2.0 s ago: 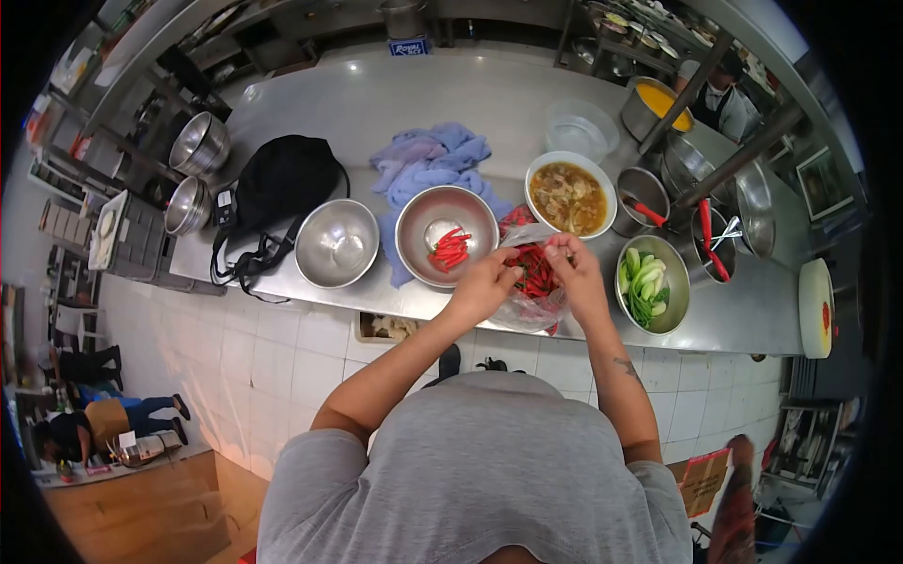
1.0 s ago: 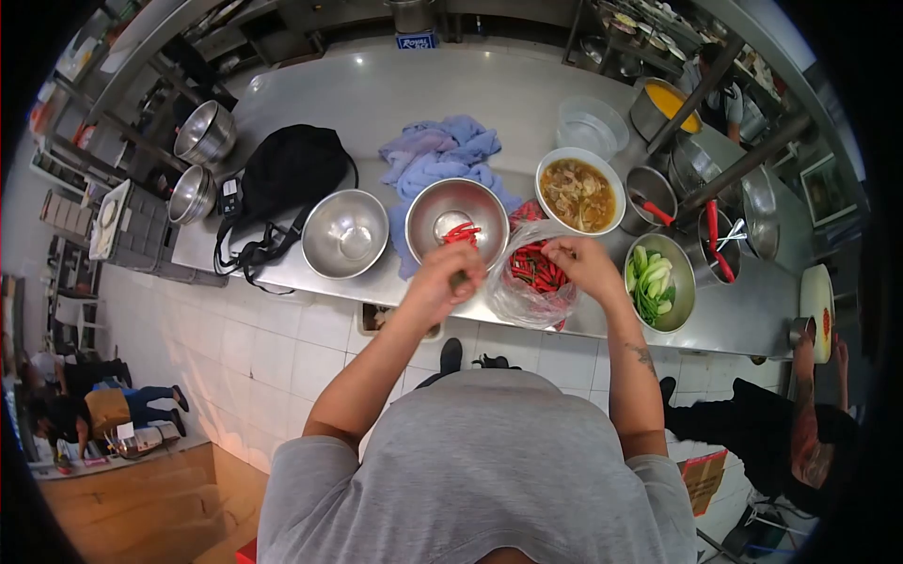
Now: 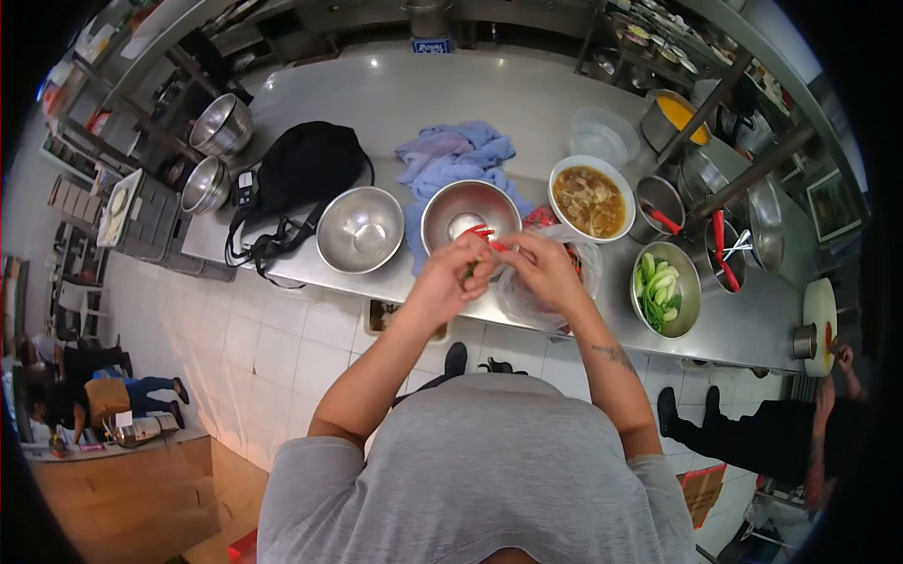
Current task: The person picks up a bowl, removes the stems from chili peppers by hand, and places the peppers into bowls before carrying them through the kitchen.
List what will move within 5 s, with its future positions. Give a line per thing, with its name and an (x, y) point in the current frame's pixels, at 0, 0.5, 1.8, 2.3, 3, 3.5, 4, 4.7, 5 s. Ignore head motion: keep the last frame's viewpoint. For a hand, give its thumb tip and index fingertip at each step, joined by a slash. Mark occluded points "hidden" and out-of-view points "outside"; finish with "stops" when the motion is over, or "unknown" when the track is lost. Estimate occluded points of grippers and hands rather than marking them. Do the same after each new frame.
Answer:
bunch of green chili stems: (467, 272) hidden hidden (441, 266) hidden hidden (459, 260) (501, 270) (518, 275)
left hand: (477, 247)/(481, 256) (518, 277)/(522, 289) (453, 243)/(452, 252) (450, 243)/(455, 246) (557, 267)/(550, 255) (502, 249)/(495, 256) (473, 241)/(474, 244) (563, 279)/(563, 280) (544, 274)/(538, 273)
right hand: (504, 260)/(502, 242) (555, 258)/(556, 252) (481, 258)/(477, 249) (489, 233)/(488, 227) (559, 281)/(567, 275) (514, 269)/(513, 258) (515, 226)/(515, 206) (584, 255)/(574, 255) (556, 252)/(547, 254)

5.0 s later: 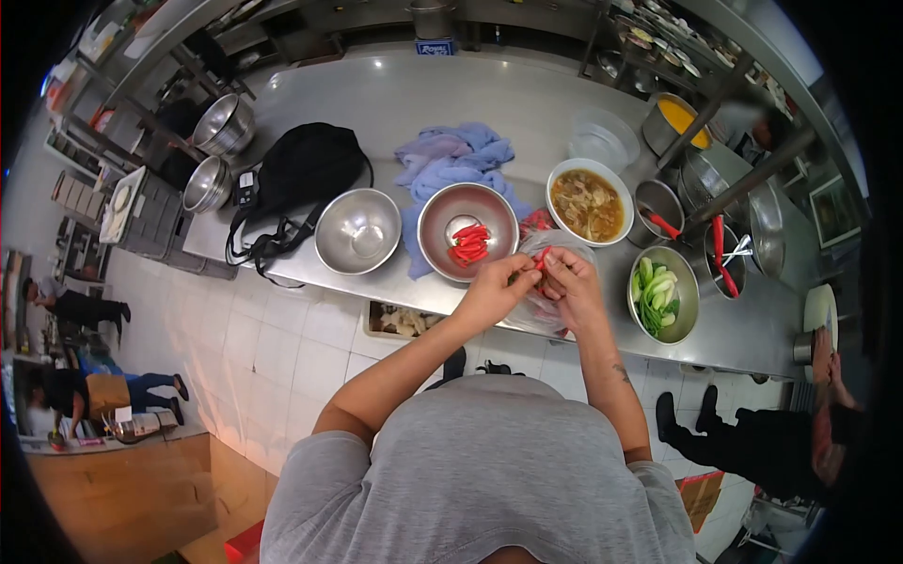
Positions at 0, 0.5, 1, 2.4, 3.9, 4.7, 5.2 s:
bunch of green chili stems: (512, 278) (454, 259) hidden (438, 250) hidden hidden (406, 294)
left hand: (538, 278)/(533, 276) (468, 234)/(476, 243) (533, 275)/(537, 278) (431, 225)/(444, 240) (544, 286)/(543, 277) (525, 255)/(524, 267) (412, 265)/(414, 283)
right hand: (551, 256)/(542, 258) (522, 222)/(517, 225) (556, 294)/(558, 290) (520, 244)/(522, 234) (595, 293)/(589, 291) (531, 278)/(529, 264) (475, 282)/(474, 266)

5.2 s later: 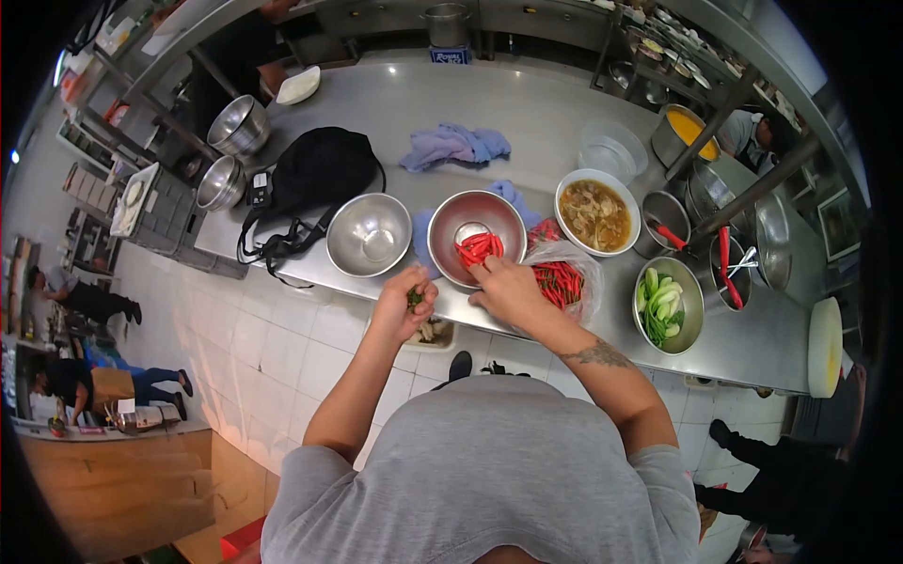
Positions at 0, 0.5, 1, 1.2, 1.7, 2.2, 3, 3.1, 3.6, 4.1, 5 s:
steel bowl with red chilies: (477, 238) (492, 171) (514, 185) stops
steel mixing bowl: (368, 234) (368, 234) (326, 245) (313, 246) (361, 236) (455, 240) stops
light blue cloth: (501, 195) (437, 192) (446, 180) stops
bunch of green chili stems: (415, 298) hidden hidden hidden hidden hidden hidden hidden (589, 297) (595, 306) (605, 323)
red chili pepper: hidden hidden hidden hidden hidden hidden hidden hidden (554, 266) (508, 289) (463, 259)
left hand: (421, 269)/(422, 286) (462, 223)/(463, 209) (366, 241)/(349, 225) (350, 260)/(333, 247) (387, 268)/(386, 255) (571, 307)/(578, 301) (542, 293)/(554, 279) (541, 289)/(552, 277) (552, 275)/(554, 273) (511, 270)/(506, 286) (541, 296)/(549, 290)
right hand: (482, 288)/(482, 272) (518, 207)/(515, 205) (530, 215)/(536, 205) (524, 235)/(525, 238) (563, 261)/(552, 277) (562, 284)/(545, 279) (580, 316)/(581, 323) (592, 307)/(584, 314) (568, 286)/(565, 277) (515, 305)/(516, 302) (609, 308)/(603, 314)

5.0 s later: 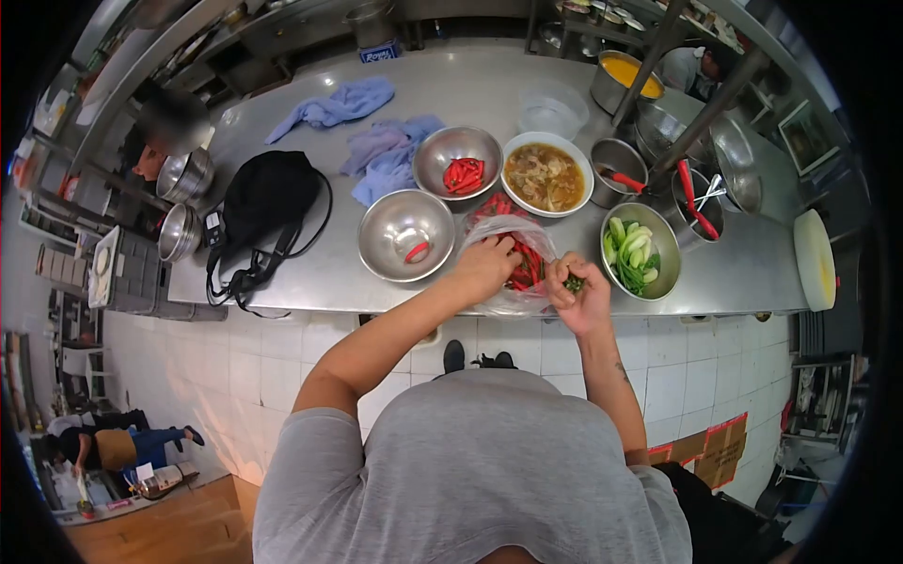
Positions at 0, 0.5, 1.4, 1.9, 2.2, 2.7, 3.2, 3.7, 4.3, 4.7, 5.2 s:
bunch of green chili stems: (573, 283) (562, 280) hidden hidden hidden hidden hidden hidden hidden (568, 261) (570, 258)
left hand: (504, 271)/(512, 263) (505, 244)/(504, 239) (506, 250)/(503, 253) (514, 251)/(504, 260) (510, 234)/(509, 248) (522, 244)/(525, 244) (520, 244)/(515, 246) (498, 260)/(494, 247) (492, 216)/(494, 218) (462, 253)/(472, 235) (503, 264)/(512, 239)
right hand: (574, 267)/(568, 275) (553, 255)/(544, 256) (514, 271)/(518, 262) (523, 271)/(523, 258) (524, 260)/(523, 250) (531, 260)/(531, 269) (543, 253)/(538, 255) (426, 202)/(426, 199) (508, 244)/(510, 238) (568, 236)/(565, 251) (554, 239)/(547, 231)

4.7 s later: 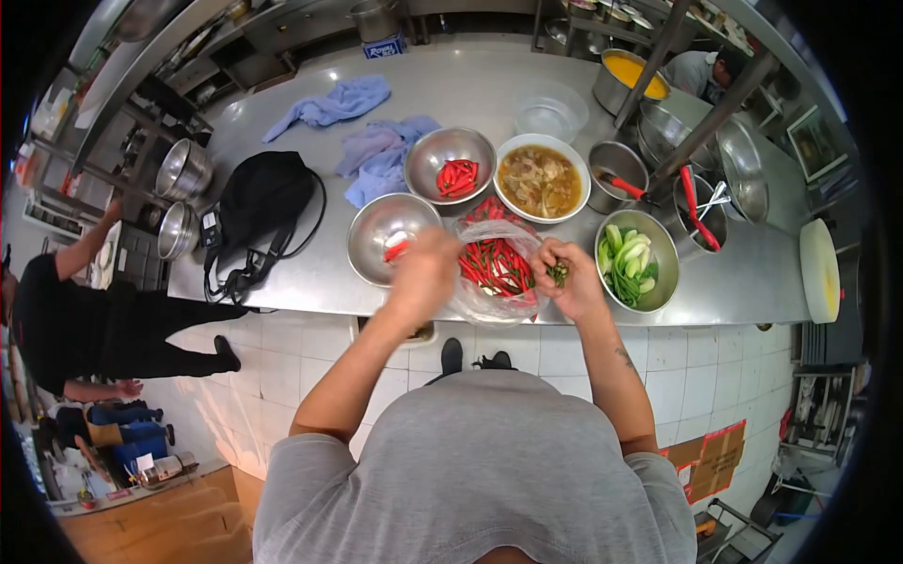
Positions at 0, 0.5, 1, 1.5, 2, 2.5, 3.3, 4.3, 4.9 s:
bunch of green chili stems: (557, 272) (560, 268) (562, 264) (536, 250) (561, 266) hidden hidden hidden hidden
left hand: (447, 262)/(458, 244) (493, 271)/(503, 246) (498, 248)/(503, 240) (498, 249)/(495, 245) (447, 258)/(457, 247) (497, 234)/(501, 232) (480, 279)/(486, 289) (509, 260)/(522, 248) (490, 260)/(489, 252)
right hand: (558, 246)/(554, 262) (546, 246)/(540, 237) (540, 253)/(532, 249) (509, 239)/(507, 238) (553, 231)/(558, 251) (536, 249)/(528, 253) (468, 316)/(468, 318) (564, 252)/(551, 259) (514, 254)/(513, 246)

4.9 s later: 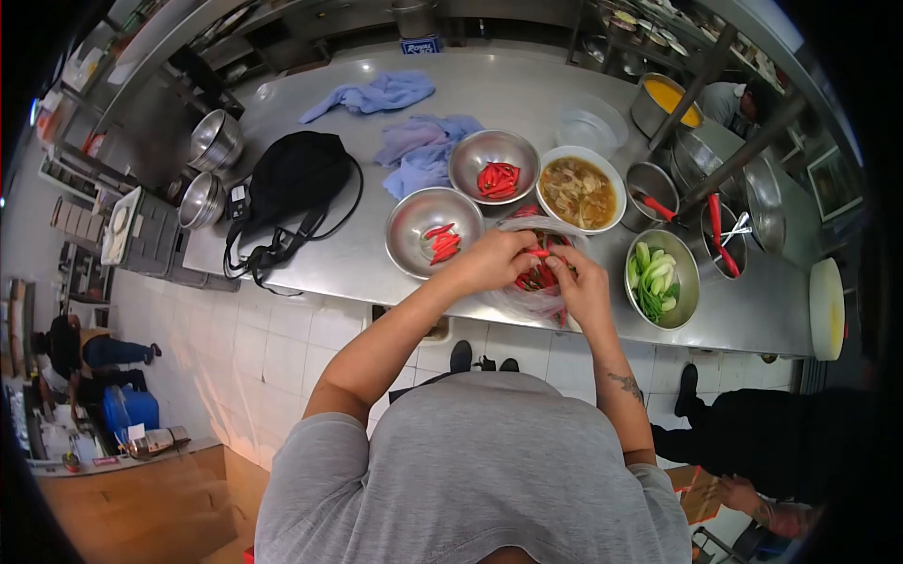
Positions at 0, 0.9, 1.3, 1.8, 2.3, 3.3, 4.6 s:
bunch of green chili stems: hidden (572, 283) (600, 288) (594, 294) (589, 285) (577, 267) (593, 281)
left hand: (532, 262)/(530, 254) (535, 270)/(534, 269) (449, 223)/(449, 214) (539, 251)/(538, 239) (546, 258)/(546, 244) (527, 253)/(525, 245) (532, 250)/(540, 242)
right hand: (554, 259)/(554, 251) (548, 271)/(543, 275) (601, 271)/(593, 276) (590, 267)/(581, 268) (562, 244)/(559, 249) (551, 259)/(546, 255) (575, 271)/(577, 259)

